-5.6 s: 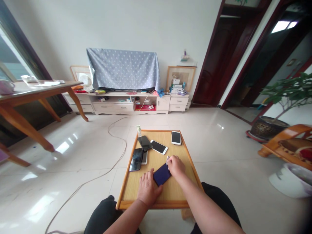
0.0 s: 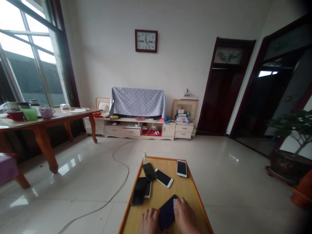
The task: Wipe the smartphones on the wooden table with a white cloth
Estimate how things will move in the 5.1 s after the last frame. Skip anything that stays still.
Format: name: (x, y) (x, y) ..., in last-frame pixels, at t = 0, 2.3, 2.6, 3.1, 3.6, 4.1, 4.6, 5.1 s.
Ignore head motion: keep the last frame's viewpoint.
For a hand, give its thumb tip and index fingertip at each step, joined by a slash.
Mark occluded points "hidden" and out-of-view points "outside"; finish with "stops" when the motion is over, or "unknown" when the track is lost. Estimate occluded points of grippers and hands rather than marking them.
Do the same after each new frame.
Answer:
red smartphone with dark blue screen: (168, 211) (167, 219) (166, 218) (169, 216) (170, 216) (169, 215) (169, 212) (169, 208)
small white cloth: (175, 202) (173, 205) (175, 205) (177, 212) (175, 211) (171, 210) (160, 217) (160, 209)
left hand: (163, 232)/(161, 215) (161, 232)/(156, 213) (165, 233)/(158, 216) (168, 231)/(159, 215) (163, 228)/(160, 210) (162, 226)/(159, 211) (158, 225)/(158, 210) (158, 222)/(157, 208)
right hand: (177, 206)/(174, 210) (177, 201)/(175, 204) (175, 212)/(172, 206) (177, 223)/(176, 206) (170, 229)/(170, 211) (169, 224)/(168, 209) (161, 224)/(157, 211) (159, 214)/(156, 205)

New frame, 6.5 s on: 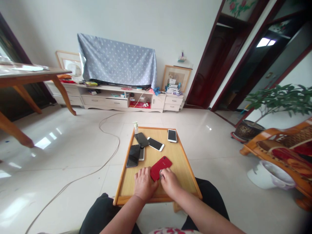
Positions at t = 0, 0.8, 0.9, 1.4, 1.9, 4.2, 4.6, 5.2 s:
red smartphone with dark blue screen: (160, 168) (160, 166) (160, 166) (155, 169) (155, 168) hidden (160, 174) (167, 170)
small white cloth: (161, 173) (151, 171) (151, 170) (159, 156) (160, 154) (160, 163) (166, 161) (161, 166)
right hand: (164, 175)/(162, 176) (153, 173)/(152, 173) (151, 171)/(152, 171) (160, 158)/(159, 160) (161, 155)/(160, 156) (158, 173)/(157, 168) (161, 171)/(161, 163) (162, 176)/(159, 167)

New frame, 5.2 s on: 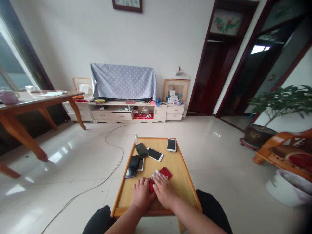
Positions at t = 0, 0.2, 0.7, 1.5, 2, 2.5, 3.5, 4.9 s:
small white cloth: (155, 175) (161, 172) (162, 168) (156, 173) (169, 169) (161, 187) (162, 177) (160, 179)
left hand: (154, 189)/(152, 180) (154, 189)/(152, 180) (155, 189)/(152, 179) (155, 188)/(152, 179) (150, 187)/(151, 178) (163, 197)/(157, 180) (152, 200)/(156, 180) unknown
right hand: (155, 184)/(153, 176) (160, 180)/(157, 173) (161, 177)/(159, 168) (157, 182)/(154, 173) (166, 179)/(168, 168) (166, 187)/(163, 189) (164, 176)/(164, 179) (162, 184)/(158, 185)

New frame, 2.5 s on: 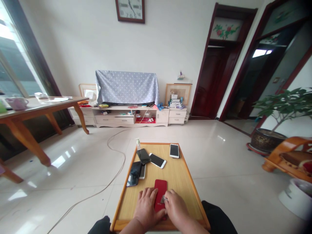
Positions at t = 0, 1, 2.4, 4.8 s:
small white cloth: (164, 199) (164, 187) (162, 190) (162, 183)
left hand: (166, 211)/(160, 191) (154, 214)/(159, 191) unknown
right hand: (169, 199)/(166, 201) (167, 186)/(167, 190) (165, 196)/(161, 197) (158, 194)/(157, 186)

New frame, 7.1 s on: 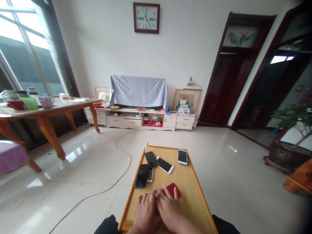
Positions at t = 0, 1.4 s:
small white cloth: (159, 194) (169, 194)
right hand: (161, 198)/(155, 192) (168, 209)/(165, 196)

